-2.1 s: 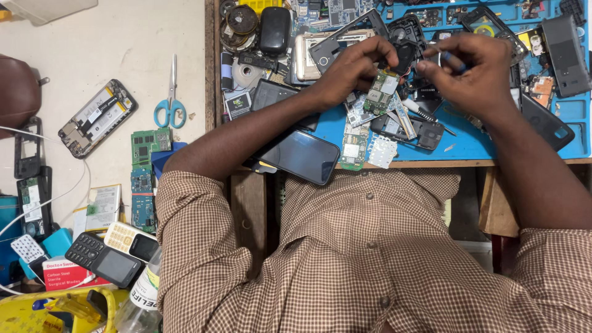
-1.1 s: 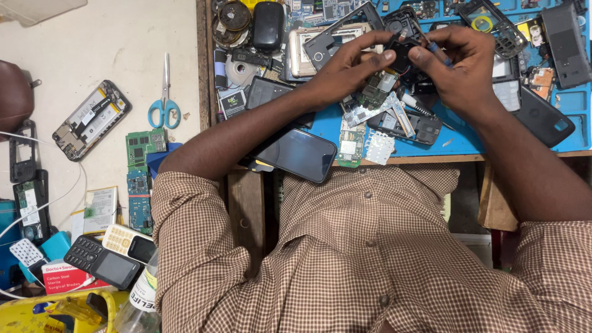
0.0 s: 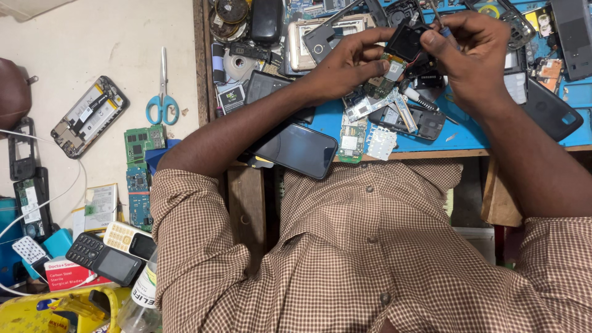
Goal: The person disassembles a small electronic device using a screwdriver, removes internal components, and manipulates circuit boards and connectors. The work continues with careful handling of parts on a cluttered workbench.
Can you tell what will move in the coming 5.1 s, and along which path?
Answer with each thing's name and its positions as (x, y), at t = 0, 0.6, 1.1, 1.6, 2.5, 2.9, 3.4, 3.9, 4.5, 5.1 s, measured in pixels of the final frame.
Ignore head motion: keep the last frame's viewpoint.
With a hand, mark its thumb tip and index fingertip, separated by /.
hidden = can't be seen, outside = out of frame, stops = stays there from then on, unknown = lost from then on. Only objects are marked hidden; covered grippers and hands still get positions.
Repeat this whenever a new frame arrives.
phone circuit board with small screen: (396, 61) (395, 62) (392, 57) (364, 58) (363, 78) (359, 82) stops
blue-handled screwdriver: (446, 32) (442, 33) (438, 45) (430, 51) (411, 59) (401, 69) (402, 62) (400, 85) (396, 83) (396, 84)
left hand: (386, 67)/(403, 34) (386, 68)/(403, 34) (384, 63)/(394, 21) (353, 48)/(400, 28) (355, 34)/(401, 58) (357, 43)/(399, 66) (357, 23)/(399, 65) (361, 22)/(381, 81) (359, 23)/(382, 70) (358, 23)/(373, 75)
right hand: (429, 39)/(429, 41) (427, 36)/(427, 39) (415, 57)/(420, 48) (417, 59)/(416, 53) (411, 65)/(407, 52) (399, 80)/(396, 64) (412, 80)/(404, 61) (397, 102)/(389, 84) (394, 93)/(392, 82) (397, 101)/(391, 86)

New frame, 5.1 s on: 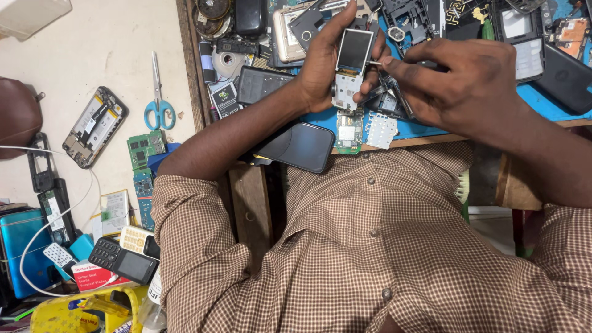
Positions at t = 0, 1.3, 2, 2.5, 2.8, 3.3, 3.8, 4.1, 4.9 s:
phone circuit board with small screen: (352, 64) (353, 65) (352, 70) (354, 73) (353, 69) (360, 73) (360, 77) (356, 82) (360, 81)
blue-handled screwdriver: (396, 65) (392, 65) (390, 70) (391, 76) (403, 65) (404, 60) (398, 67) stops
left hand: outside/(372, 56) (344, 5)/(373, 57) (345, 1)/(370, 61) (353, 3)/(371, 67) (344, 16)/(374, 66) (353, 38)/(383, 68) (349, 46)/(375, 78) (351, 43)/(374, 85) (348, 60)/(372, 80)
right hand: (400, 84)/(390, 68) (397, 84)/(384, 63) (402, 77)/(393, 70) (397, 85)/(387, 73) (410, 76)/(405, 59) (415, 73)/(404, 56) (405, 79)/(396, 67) (410, 81)/(402, 69) (411, 86)/(401, 71)

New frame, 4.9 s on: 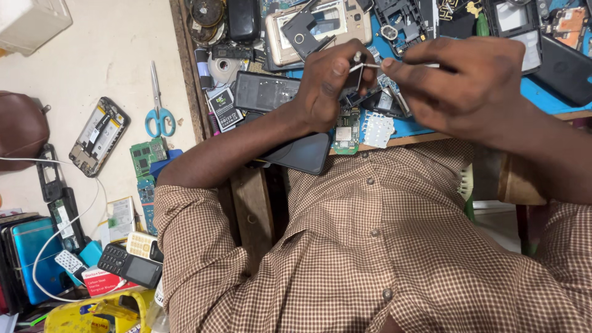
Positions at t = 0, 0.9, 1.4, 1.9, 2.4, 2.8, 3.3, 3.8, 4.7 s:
phone circuit board with small screen: (352, 81) (354, 78) (355, 83) (351, 96) (355, 62) (364, 75) (370, 79) stops
blue-handled screwdriver: (392, 66) (394, 64) (390, 70) (393, 84) (435, 49) (390, 59) (385, 56) (383, 51) (403, 56)
left hand: (337, 62)/(365, 80) (337, 61)/(377, 65) (336, 70)/(371, 76) (339, 73)/(370, 101) (325, 32)/(381, 44) (349, 43)/(390, 42) (360, 59)/(401, 53) (360, 54)/(393, 43) (366, 52)/(386, 36)
right hand: (405, 84)/(394, 70) (407, 83)/(393, 63) (401, 80)/(391, 66) (415, 88)/(404, 77) (400, 77)/(402, 33) (384, 95)/(376, 53) (370, 95)/(377, 44) (369, 92)/(364, 38) (379, 88)/(379, 41)

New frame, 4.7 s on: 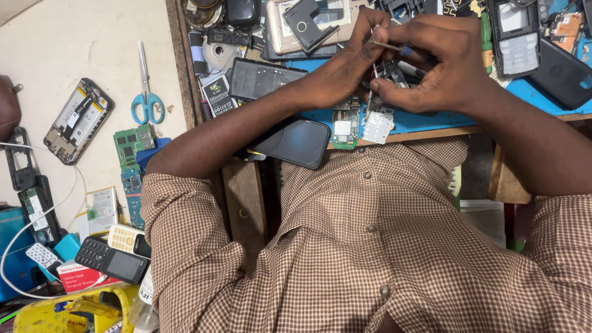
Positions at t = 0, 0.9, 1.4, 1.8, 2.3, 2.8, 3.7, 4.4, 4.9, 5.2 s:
phone circuit board with small screen: (375, 74) (363, 55) (350, 57) (349, 58) (349, 57) (351, 55) (351, 65) (355, 72) (370, 78) (362, 64)
blue-handled screwdriver: (405, 51) (414, 44) (415, 59) (409, 68) (401, 71) (384, 64) (407, 59) (408, 61) (414, 65) (409, 52)
left hand: (370, 44)/(387, 32) (345, 6)/(388, 12) outside/(394, 25) outside/(374, 38) outside/(373, 41) outside/(372, 34) (354, 13)/(375, 47) (367, 23)/(382, 57) (387, 33)/(397, 63) (377, 17)/(384, 47)
right hand: (380, 82)/(383, 35) (397, 62)/(393, 33) (395, 64)/(392, 46) (399, 78)/(395, 64) (398, 82)/(391, 67) (401, 92)/(387, 65) (410, 73)/(404, 54) (426, 70)/(416, 61) (442, 82)/(421, 72) (436, 66)/(415, 53)

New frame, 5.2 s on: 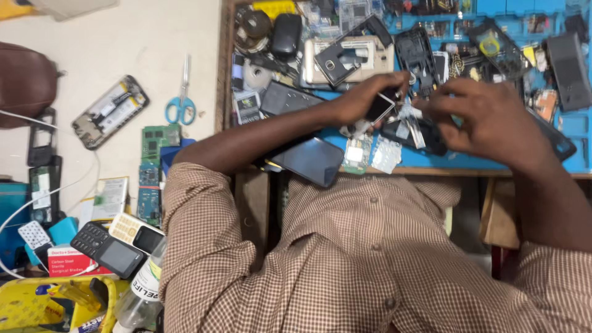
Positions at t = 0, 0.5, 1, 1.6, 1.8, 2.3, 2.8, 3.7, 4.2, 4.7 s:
phone circuit board with small screen: (378, 108) (377, 118) (382, 115) (386, 119) (387, 122) (388, 125) (385, 130) (381, 131) (382, 130) (388, 115)
blue-handled screwdriver: (418, 105) (415, 116) (417, 114) (414, 113) (414, 117) (421, 120) (419, 124) (420, 125) (421, 124) (423, 121)
left hand: (396, 74)/(397, 98) (400, 89)/(397, 114) (396, 86)/(400, 105) (397, 92)/(392, 106) (402, 99)/(397, 108) (405, 105)/(397, 116) (404, 109)/(397, 118) (403, 108)/(402, 123) (402, 105)/(399, 122) (398, 86)/(412, 104)
right hand: (439, 119)/(423, 106) (441, 123)/(424, 115) (436, 142)/(417, 115) (443, 130)/(418, 111) (445, 125)/(422, 116) (437, 125)/(424, 117) (435, 126)/(422, 118) (436, 125)/(422, 121) (440, 124)/(424, 120) (413, 131)/(413, 105)

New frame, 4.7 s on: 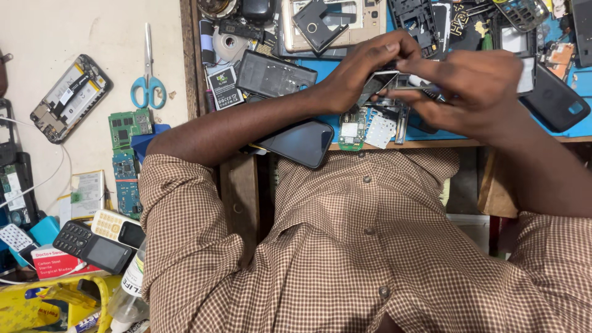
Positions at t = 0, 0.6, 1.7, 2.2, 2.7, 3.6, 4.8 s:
phone circuit board with small screen: (377, 83) (378, 76) (382, 80) (383, 82) (379, 73) (375, 63) (375, 65)
blue-handled screwdriver: (418, 88) (399, 86) (399, 91) (402, 82) (400, 77) (400, 74) (417, 64)
left hand: (388, 46)/(406, 67) (375, 32)/(397, 48) (383, 40)/(401, 60) (388, 42)/(399, 64) (378, 24)/(403, 51) (370, 11)/(398, 40) (367, 13)/(396, 40)
right hand: (407, 100)/(407, 69) (381, 97)/(389, 61) (375, 94)/(395, 68) (380, 99)/(399, 70) (377, 100)/(397, 67) (380, 79)/(399, 69) (392, 76)/(394, 59)

